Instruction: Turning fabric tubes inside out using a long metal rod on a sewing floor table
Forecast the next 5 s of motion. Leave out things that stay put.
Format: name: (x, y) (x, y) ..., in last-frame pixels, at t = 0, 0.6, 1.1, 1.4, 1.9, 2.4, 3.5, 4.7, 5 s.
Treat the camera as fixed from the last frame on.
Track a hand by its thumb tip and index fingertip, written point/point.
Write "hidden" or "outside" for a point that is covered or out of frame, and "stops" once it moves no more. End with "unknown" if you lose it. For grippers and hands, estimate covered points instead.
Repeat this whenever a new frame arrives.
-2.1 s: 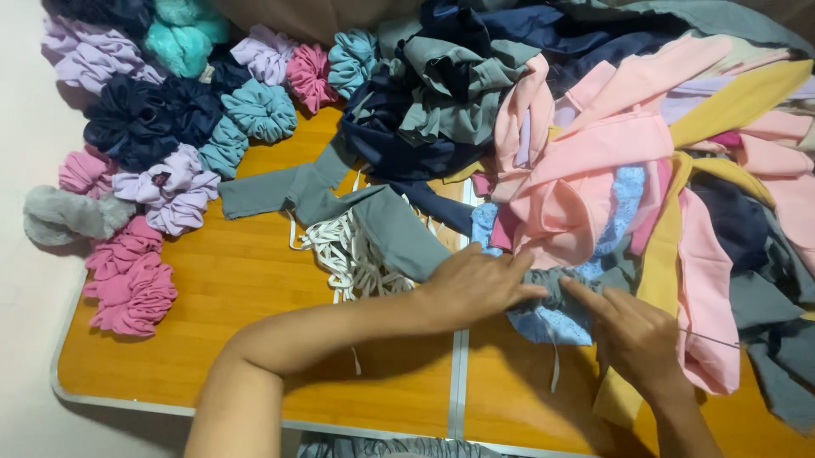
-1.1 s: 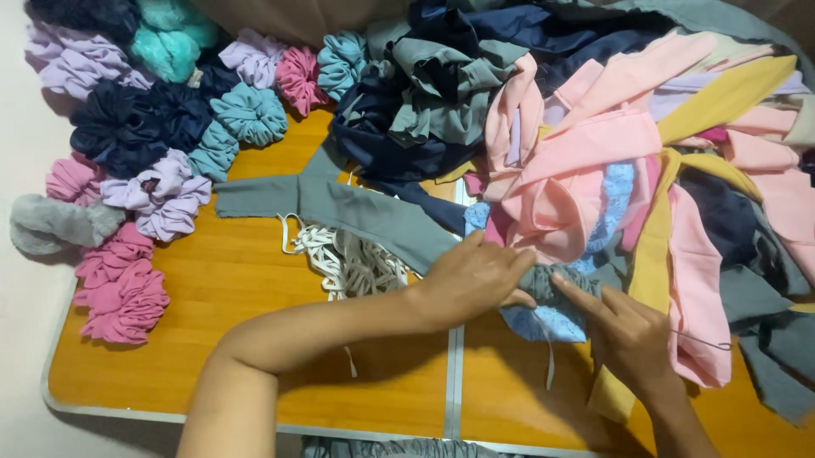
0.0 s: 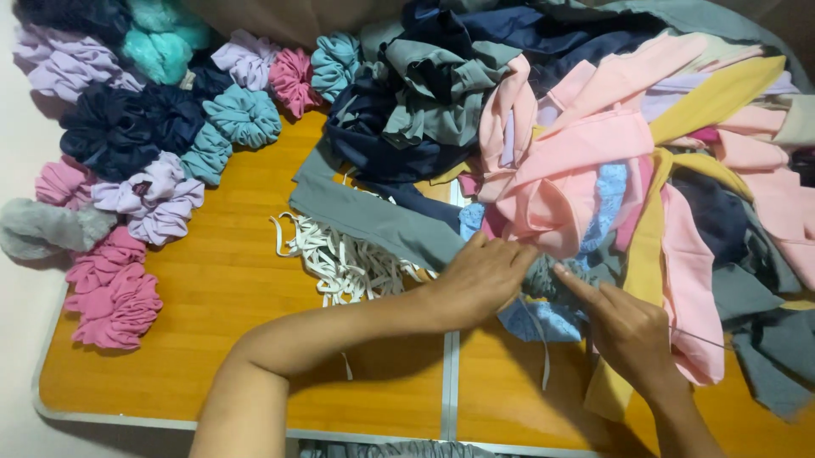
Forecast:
grey fabric tube: (414, 235) (469, 264) (446, 246) (509, 273) (508, 277) (510, 275) (504, 274) (432, 247) (398, 233)
long metal rod: (675, 329) (689, 337) (662, 325) (666, 330) (654, 324) (668, 332) (674, 333) (570, 278) (573, 273)
left hand: (516, 287)/(538, 249) (443, 236)/(427, 231) (567, 331)/(558, 252) (526, 304)/(535, 225) (505, 279)/(466, 262) (452, 250)/(499, 237) (423, 254)/(433, 239) (342, 204)/(331, 196) (293, 192)/(281, 183)
right hand: (597, 293)/(563, 270) (606, 304)/(578, 278) (580, 296)/(557, 273) (590, 300)/(563, 276) (586, 292)/(552, 274) (590, 300)/(566, 280) (602, 300)/(566, 280) (590, 298)/(583, 283) (636, 307)/(625, 292)

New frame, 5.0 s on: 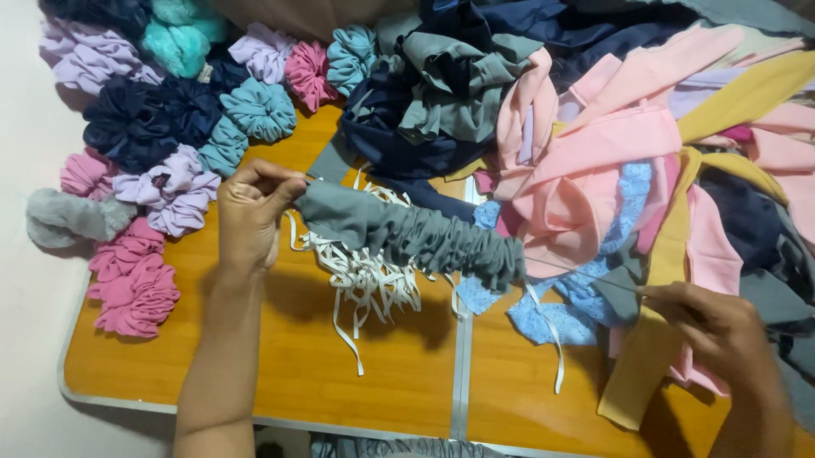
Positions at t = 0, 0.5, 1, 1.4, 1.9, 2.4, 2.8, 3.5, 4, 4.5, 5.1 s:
grey fabric tube: (414, 233) (347, 218) (468, 264) (457, 248) (476, 246) (576, 287) (579, 287) (470, 276) (469, 274) (468, 276) (466, 266)
long metal rod: (592, 277) (622, 231) (629, 268) stops
left hand: (310, 190)/(298, 181) (329, 204)/(316, 197) (470, 252)/(458, 237) (389, 208)/(377, 201) (385, 219)/(373, 216) (443, 261)/(441, 262) (447, 259)/(462, 253) (444, 279)/(425, 284) (425, 257)/(417, 267) (441, 275)/(417, 277) (399, 267)/(380, 252)
right hand: (658, 315)/(646, 299) (664, 277)/(664, 270) (434, 291)/(457, 197) (516, 286)/(496, 249) (555, 286)/(540, 231) (465, 258)/(469, 255) (473, 248)/(473, 251) (474, 253)/(468, 263) (478, 246)/(474, 253) (472, 248)/(473, 253) (482, 248)/(481, 252)

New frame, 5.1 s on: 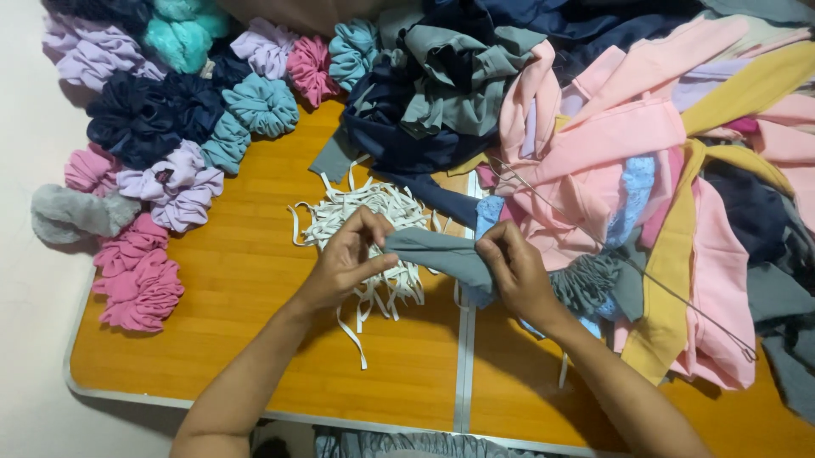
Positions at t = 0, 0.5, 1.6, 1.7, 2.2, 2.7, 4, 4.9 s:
grey fabric tube: (465, 261) (460, 271) (453, 301) (457, 301) (465, 291) (461, 297) (462, 279) (475, 301)
left hand: (398, 261)/(378, 246) (405, 275)/(395, 268) (450, 290)/(443, 270) (454, 288)/(441, 272) (439, 282)/(421, 277) (449, 281)/(443, 268) (419, 254)/(417, 248) (451, 275)/(442, 264)
right hand: (481, 243)/(481, 246) (475, 258)/(480, 255) (463, 267)/(456, 261) (467, 263)/(460, 255) (460, 261)/(451, 260) (450, 268)/(446, 262) (468, 265)/(466, 238) (459, 275)/(457, 264)

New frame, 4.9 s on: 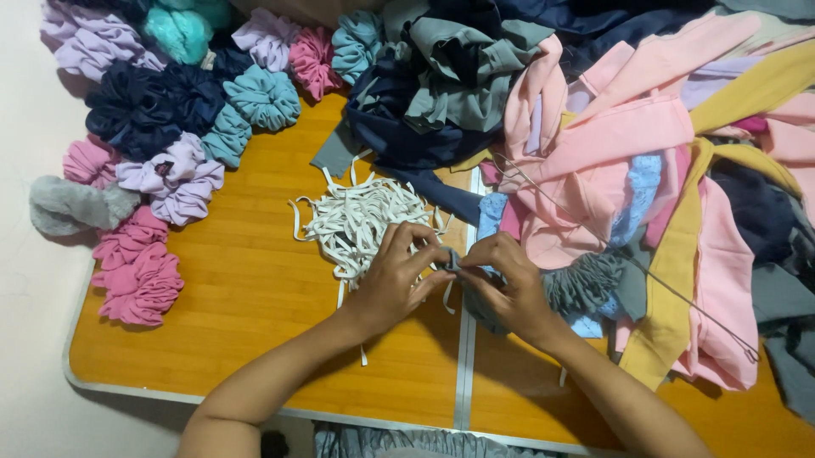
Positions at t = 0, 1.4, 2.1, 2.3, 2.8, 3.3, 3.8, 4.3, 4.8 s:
grey fabric tube: (478, 299) (459, 275) (456, 266) (459, 266) (466, 283) (470, 279) (459, 257) stops
left hand: (453, 272)/(444, 261) (423, 282)/(402, 271) (425, 254)/(424, 221) (428, 245)/(436, 236) (440, 262)/(430, 255) (440, 272)/(423, 250) (424, 255)/(409, 245) (424, 272)/(406, 259) (413, 255)/(395, 247)
right hand: (461, 272)/(459, 261) (465, 284)/(473, 276) (475, 281)/(468, 262) (475, 280)/(466, 260) (464, 276)/(462, 269) (478, 269)/(483, 262) (484, 266)/(487, 258) stops

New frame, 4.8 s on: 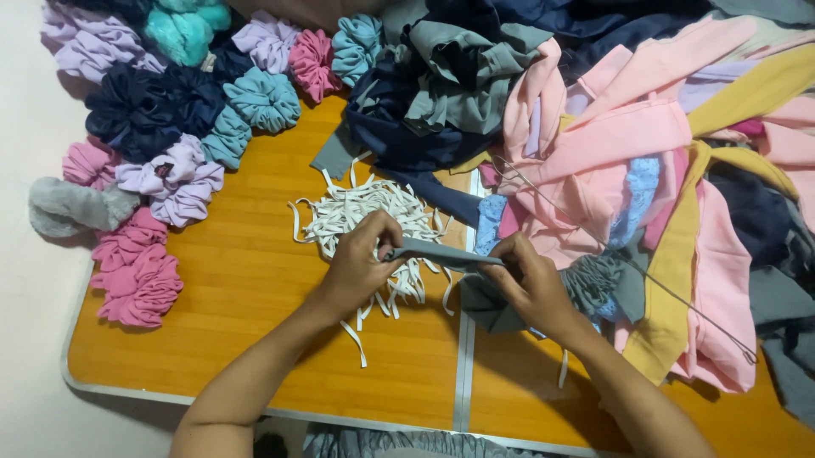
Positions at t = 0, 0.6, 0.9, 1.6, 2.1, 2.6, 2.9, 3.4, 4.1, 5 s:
grey fabric tube: (458, 258) (413, 262) (456, 217) (382, 184) (387, 223) (368, 194) (414, 213) (376, 204) stops
left hand: (413, 255)/(395, 247) (311, 186)/(280, 203) (398, 235)/(372, 166) (171, 130)/(176, 63) (472, 268)/(496, 251) (463, 262)/(456, 173) (415, 258)/(433, 225) (465, 286)/(482, 215) (469, 299)/(492, 253) (435, 254)/(458, 239)
right hand: (489, 269)/(490, 258) (495, 289)/(490, 276) (507, 265)/(504, 251) (597, 278)/(586, 247) (534, 265)/(524, 252) (523, 253)/(516, 253) (517, 246)/(517, 249) (502, 247)/(503, 244) (507, 275)/(504, 266) (534, 287)/(522, 278)

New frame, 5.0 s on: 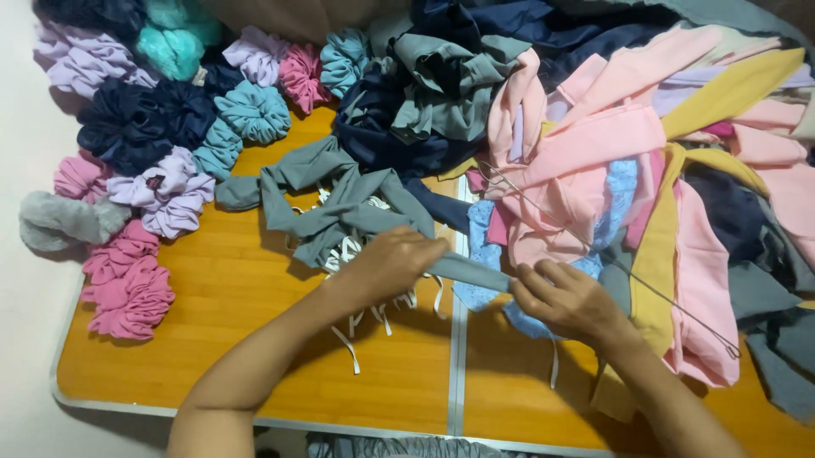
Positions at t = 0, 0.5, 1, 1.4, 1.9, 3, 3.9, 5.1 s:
grey fabric tube: (363, 214) (365, 217) (407, 233) (394, 231) (388, 222) (357, 211) (330, 212) (349, 212)
white elastic strip: (555, 355) (555, 355) (555, 355) (555, 355) (555, 355) (555, 355) (554, 361) (487, 278)
left hand: (426, 258)/(448, 243) (430, 285)/(466, 239) (377, 235)/(403, 222) (354, 229)/(378, 218) (336, 219)/(360, 201) (471, 285)/(493, 259) (423, 216)/(430, 187) (475, 282)/(475, 272)
right hand: (523, 287)/(510, 278) (525, 286)/(519, 270) (577, 266)/(582, 259) (574, 266)/(586, 257) (547, 291)/(541, 254) (513, 281)/(508, 277) (518, 275)/(527, 269) (484, 289)/(485, 283)

